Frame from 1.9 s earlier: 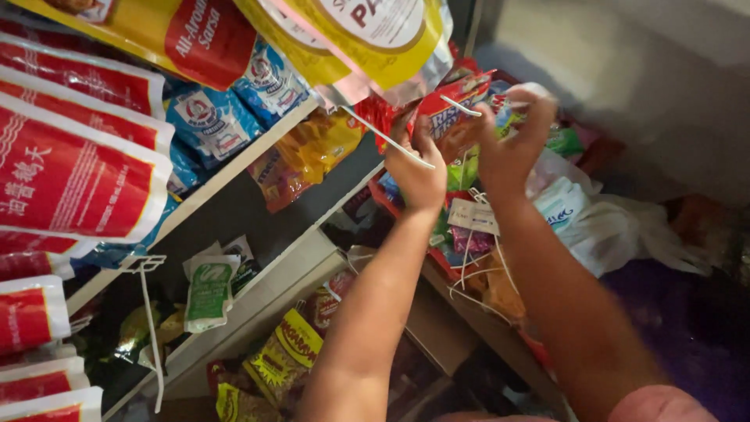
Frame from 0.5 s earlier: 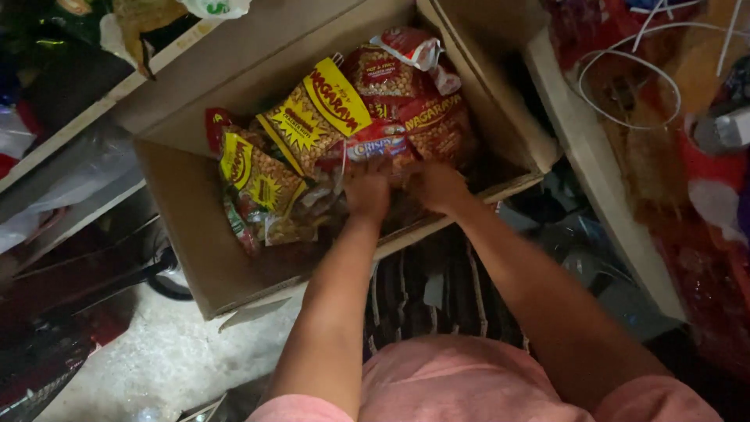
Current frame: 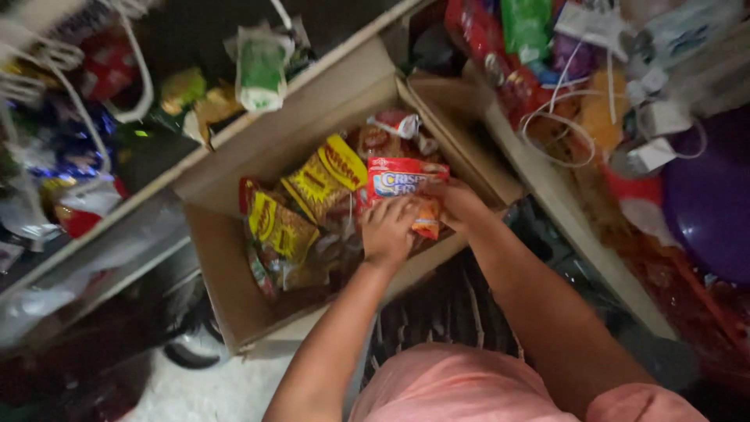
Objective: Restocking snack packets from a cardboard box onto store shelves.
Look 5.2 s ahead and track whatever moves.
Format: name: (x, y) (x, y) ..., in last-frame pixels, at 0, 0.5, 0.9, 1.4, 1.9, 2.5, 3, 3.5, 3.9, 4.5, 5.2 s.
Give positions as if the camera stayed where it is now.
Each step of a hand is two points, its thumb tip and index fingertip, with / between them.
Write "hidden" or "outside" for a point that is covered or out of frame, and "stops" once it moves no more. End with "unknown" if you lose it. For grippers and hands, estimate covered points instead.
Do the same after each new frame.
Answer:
red Crispy Fry packet: (407, 192) (625, 194) outside outside outside outside hidden hidden hidden outside outside
red Crispy Fry packet: hidden hidden hidden hidden hidden hidden hidden (376, 203) (381, 211) (511, 131) outside
left hand: (404, 225)/(417, 204) (521, 120)/(509, 85) outside outside outside outside (373, 185)/(374, 182) (378, 221)/(377, 211) (380, 228)/(381, 227) (484, 158)/(457, 125) outside
right hand: (425, 181)/(414, 179) (581, 100)/(562, 103) outside outside outside outside (410, 185)/(405, 176) (400, 230)/(399, 223) (407, 206)/(410, 201) (551, 95)/(545, 85) outside

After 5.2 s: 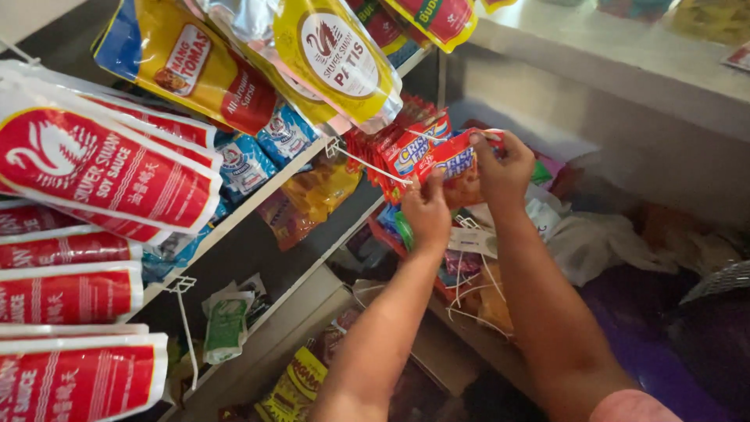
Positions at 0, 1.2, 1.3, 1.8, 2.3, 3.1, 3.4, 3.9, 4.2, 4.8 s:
red Crispy Fry packet: (462, 168) (406, 175) (392, 183) stops
yellow Nagaraya packet: (295, 389) (295, 389) (295, 389) (295, 389) (295, 389) (296, 354) (304, 365) (312, 376) (352, 338) (391, 271)
left hand: (436, 170)/(430, 174) (388, 185)/(384, 182) (371, 207)/(367, 206) (303, 413)/(303, 411) (332, 400)/(329, 398) (313, 394)/(293, 361) (307, 395)/(298, 378) (338, 411)/(312, 386) (343, 345)/(311, 320) (376, 236)/(369, 231)
right hand: (475, 136)/(477, 137) (441, 141)/(464, 125) (448, 155)/(480, 139) (369, 354)/(366, 346) (358, 407)/(361, 403) (364, 407)/(361, 393) (362, 408)/(365, 398) (343, 351)/(340, 346) (381, 295)/(374, 298) (412, 238)/(408, 227)

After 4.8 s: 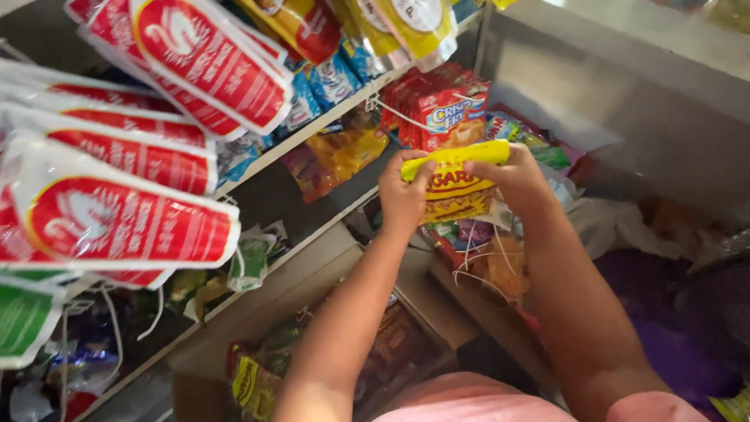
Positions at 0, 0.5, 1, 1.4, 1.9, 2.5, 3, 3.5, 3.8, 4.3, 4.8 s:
yellow Nagaraya packet: (455, 182) (456, 157) (458, 149) (444, 143) (397, 115) (383, 139) hidden hidden hidden hidden (383, 113)
green Nagaraya packet: (293, 316) (293, 316) (293, 316) (293, 316) (293, 316) (293, 316) (293, 316) (293, 316) (295, 318) (317, 346) (334, 320)
yellow Nagaraya packet: (255, 389) (255, 389) (255, 389) (255, 389) (255, 389) (255, 389) (255, 389) (255, 389) (280, 354) (270, 412) hidden
left hand: (433, 163)/(427, 159) (422, 138)/(417, 136) (441, 133)/(422, 127) (419, 126)/(404, 123) (382, 97)/(369, 96) (360, 140)/(345, 138) (322, 333)/(316, 328) (324, 352)/(312, 336) (320, 358)/(320, 349) (336, 364)/(332, 362) (318, 282)/(317, 276)
right hand: (467, 167)/(463, 159) (456, 134)/(455, 128) (459, 132)/(458, 126) (440, 125)/(442, 117) (410, 134)/(409, 102) (410, 144)/(404, 120) (367, 311)/(361, 303) (349, 354)/(345, 354) (339, 345)/(345, 346) (345, 338)/(346, 337) (373, 301)/(363, 279)

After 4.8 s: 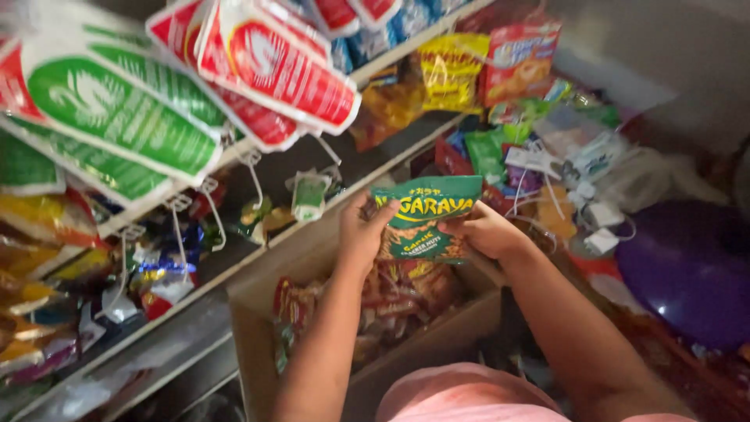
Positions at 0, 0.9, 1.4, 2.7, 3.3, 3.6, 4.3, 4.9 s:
green Nagaraya packet: (425, 219) (496, 105) (494, 102) (440, 88) hidden hidden hidden (478, 20)
yellow Nagaraya packet: hidden hidden hidden hidden hidden (368, 328) (394, 272) (467, 152)
left hand: (395, 202)/(392, 200) (483, 91)/(478, 91) (474, 90)/(471, 92) (433, 63)/(412, 66) (364, 224)/(358, 223) (355, 304)/(342, 301) (386, 261)/(387, 260) (442, 127)/(432, 122)
right hand: (440, 227)/(430, 208) (500, 83)/(498, 79) (496, 81)/(492, 78) (457, 94)/(454, 65) (425, 187)/(419, 181) (396, 272)/(390, 270) (390, 274)/(386, 257) (486, 133)/(479, 130)

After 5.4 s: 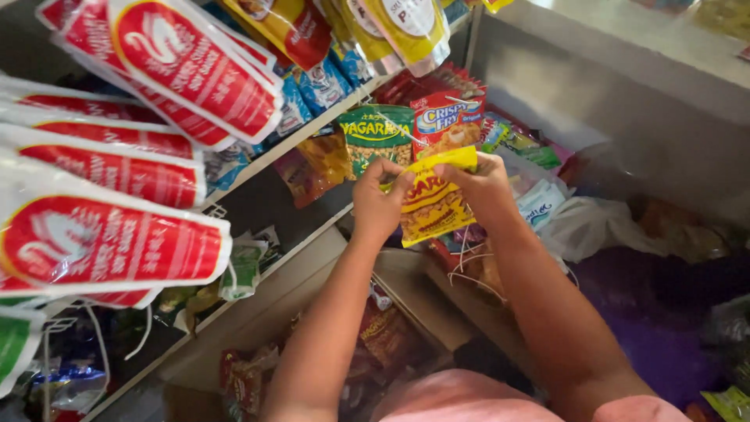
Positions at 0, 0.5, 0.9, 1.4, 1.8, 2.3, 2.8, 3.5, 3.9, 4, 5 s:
yellow Nagaraya packet: (434, 195) (439, 175) (414, 159) (394, 146) (409, 146) stops
red Nagaraya packet: (246, 377) (246, 377) (246, 377) (246, 377) (246, 377) (263, 334) (267, 339) (335, 330) (363, 334) (369, 321) (462, 165)
left hand: (412, 176)/(404, 178) (417, 157)/(411, 159) (388, 139)/(382, 144) (370, 136)/(351, 122) (350, 268)/(345, 260) (304, 362)/(297, 344) (315, 357)/(288, 344) (367, 371)/(366, 365) (343, 269)/(337, 256) (355, 256)/(351, 251) (425, 148)/(418, 148)
right hand: (439, 170)/(438, 164) (443, 148)/(440, 149) (439, 145)/(454, 122) (410, 167)/(406, 147) (373, 262)/(365, 250) (335, 352)/(324, 338) (335, 354)/(334, 348) (370, 333)/(362, 333) (415, 315)/(392, 291) (418, 306)/(397, 286) (455, 141)/(452, 137)

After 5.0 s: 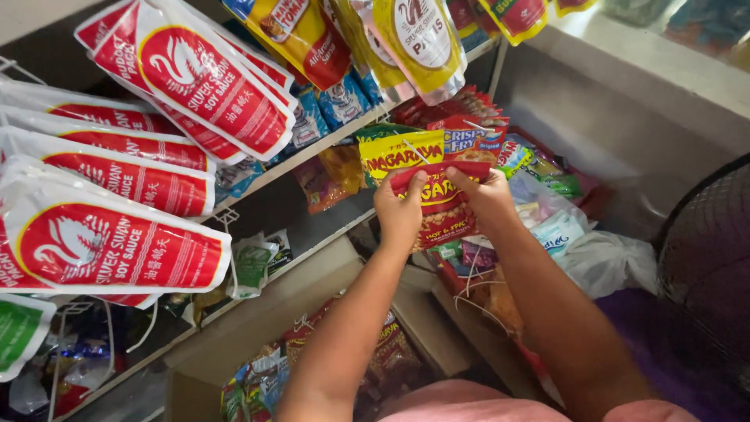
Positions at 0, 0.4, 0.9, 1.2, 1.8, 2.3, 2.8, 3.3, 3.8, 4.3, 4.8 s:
red Nagaraya packet: (442, 204) (444, 199) (446, 194) (430, 181) (407, 156) (386, 185) stops
red Nagaraya packet: (393, 346) (393, 346) (393, 346) (393, 346) (393, 346) (393, 346) (395, 307) (394, 314) (400, 290) (445, 214) (441, 170)
left hand: (422, 175)/(416, 174) (425, 179)/(422, 176) (426, 174)/(420, 169) (409, 164)/(404, 159) (389, 143)/(362, 132) (360, 262)/(358, 255) (398, 331)/(385, 325) (395, 321)/(389, 325) (394, 298)/(395, 296) (439, 197)/(437, 188) (430, 147)/(427, 139)
right hand: (451, 171)/(450, 166) (451, 176)/(452, 171) (448, 172)/(446, 168) (447, 164)/(468, 150) (415, 177)/(409, 150) (409, 246)/(407, 228) (400, 328)/(396, 317) (400, 328)/(398, 316) (411, 284)/(434, 250) (456, 191)/(471, 185) (453, 145)/(457, 136)

